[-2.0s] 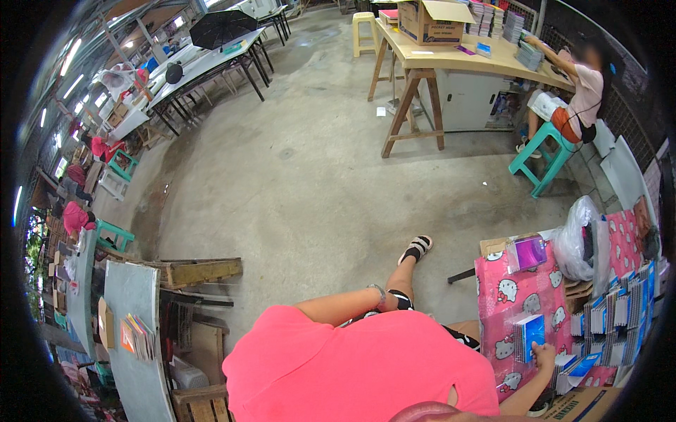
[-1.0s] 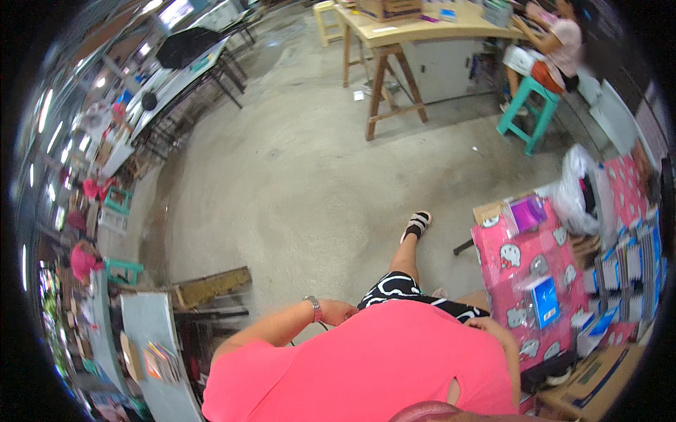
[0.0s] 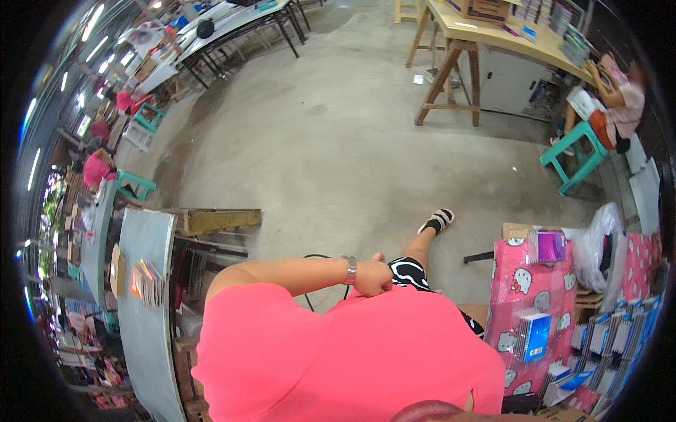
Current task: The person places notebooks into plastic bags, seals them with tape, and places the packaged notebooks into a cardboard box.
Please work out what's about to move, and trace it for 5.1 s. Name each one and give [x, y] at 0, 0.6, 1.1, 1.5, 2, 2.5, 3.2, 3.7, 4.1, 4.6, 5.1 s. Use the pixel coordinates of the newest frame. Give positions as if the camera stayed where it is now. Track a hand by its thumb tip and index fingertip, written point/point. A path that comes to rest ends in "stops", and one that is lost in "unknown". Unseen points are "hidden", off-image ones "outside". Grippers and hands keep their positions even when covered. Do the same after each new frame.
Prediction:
stack of small spiral notebooks with blue top cover: [534, 338] [534, 338] [534, 338] [534, 338] [534, 338] [534, 338] [536, 332] [534, 333] [537, 354] [541, 360] [525, 331]
clear plastic wrapper: [527, 337] [527, 337] [527, 337] [527, 337] [527, 337] [527, 337] [527, 337] [531, 330] [532, 349] [537, 358] [523, 332]
left hand: [381, 298]/[376, 295] [396, 299]/[389, 293] [390, 302]/[383, 293] [392, 300]/[387, 294] [381, 296]/[379, 289] [358, 296]/[364, 290] [450, 299]/[454, 297] [562, 317]/[561, 313] [580, 350]/[551, 352] [552, 342]/[547, 344] [514, 322]/[527, 308]
right hand: [455, 323]/[454, 319] [453, 314]/[452, 311] [453, 317]/[451, 314] [454, 317]/[452, 315] [452, 324]/[450, 322] [444, 341]/[442, 339] [519, 331]/[539, 322] [516, 326]/[536, 319] [520, 362]/[526, 372] [524, 350]/[528, 377] [504, 349]/[526, 356]

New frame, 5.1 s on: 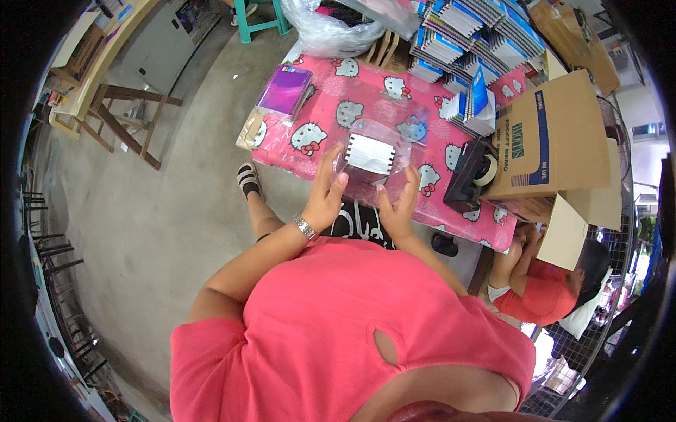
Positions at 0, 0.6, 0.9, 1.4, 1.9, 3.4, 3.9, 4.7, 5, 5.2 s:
left hand: [346, 174]/[340, 147] [367, 167]/[361, 152] [382, 187]/[369, 165] [385, 203]/[391, 169] [379, 197]/[388, 167] [362, 173]/[367, 146] [367, 163]/[358, 151] [363, 154]/[366, 132] [365, 155]/[368, 140] [365, 155]/[363, 145]
right hand: [383, 186]/[405, 162] [380, 195]/[371, 164] [472, 187]/[482, 180] [478, 207]/[476, 206] [398, 141]/[398, 150] [381, 168]/[385, 134] [378, 152]/[395, 116] [480, 200]/[478, 201] [471, 220]/[470, 220] [439, 189]/[439, 189]

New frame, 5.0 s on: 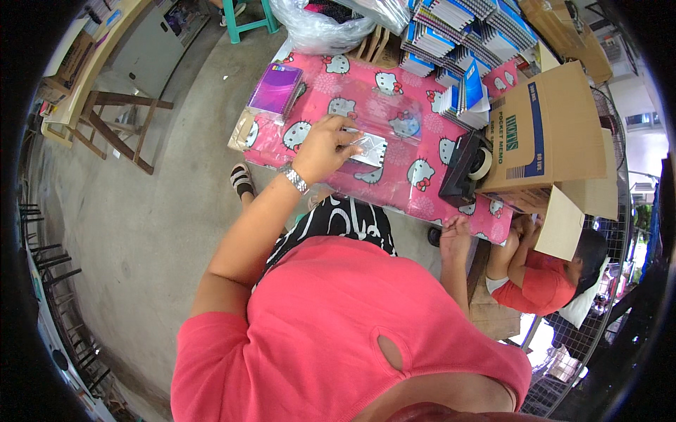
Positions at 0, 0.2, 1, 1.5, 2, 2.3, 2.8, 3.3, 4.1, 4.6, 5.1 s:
stack of small spiral notebooks with blue top cover: [364, 149] [364, 146] [362, 142] [360, 143] [363, 142] [362, 141] [337, 149] [348, 163] [344, 165] stops
clear plastic wrapper: [364, 149] [364, 146] [362, 142] [360, 143] [363, 142] [362, 141] [332, 150] [348, 158] [344, 163] stops
left hand: [358, 152]/[360, 136] [358, 152]/[356, 142] [359, 148]/[347, 141] [360, 149]/[345, 112] [361, 150]/[351, 116] [353, 152]/[351, 128] [332, 182]/[325, 164] [335, 157]/[335, 132] [335, 180]/[336, 158] [344, 194]/[344, 174] [322, 179]/[326, 163]
right hand: [467, 213]/[466, 213] [433, 183]/[433, 183] [362, 129]/[368, 105] [360, 118]/[368, 103] [357, 129]/[364, 125] [355, 122]/[360, 121] [360, 167]/[366, 115] [368, 154]/[376, 122] [359, 190]/[352, 167] [365, 197]/[355, 158] [358, 208]/[343, 180]

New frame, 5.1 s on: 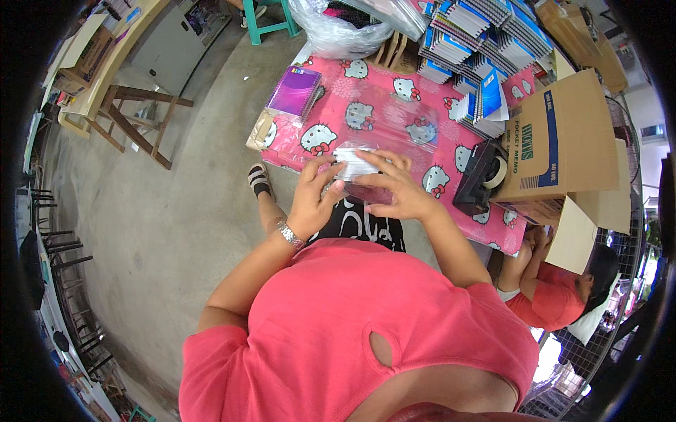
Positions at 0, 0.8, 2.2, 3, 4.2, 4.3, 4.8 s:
left hand: [336, 181]/[342, 166] [378, 200]/[361, 154] [367, 198]/[378, 164] [347, 181]/[357, 165] [345, 173]/[356, 155] [344, 171]/[352, 146] [354, 163]/[351, 133]
right hand: [372, 212]/[358, 184] [496, 194]/[502, 196] [372, 156]/[394, 156] [357, 186]/[357, 172] [368, 172]/[365, 152] [362, 183]/[363, 150] [359, 157]/[374, 126]

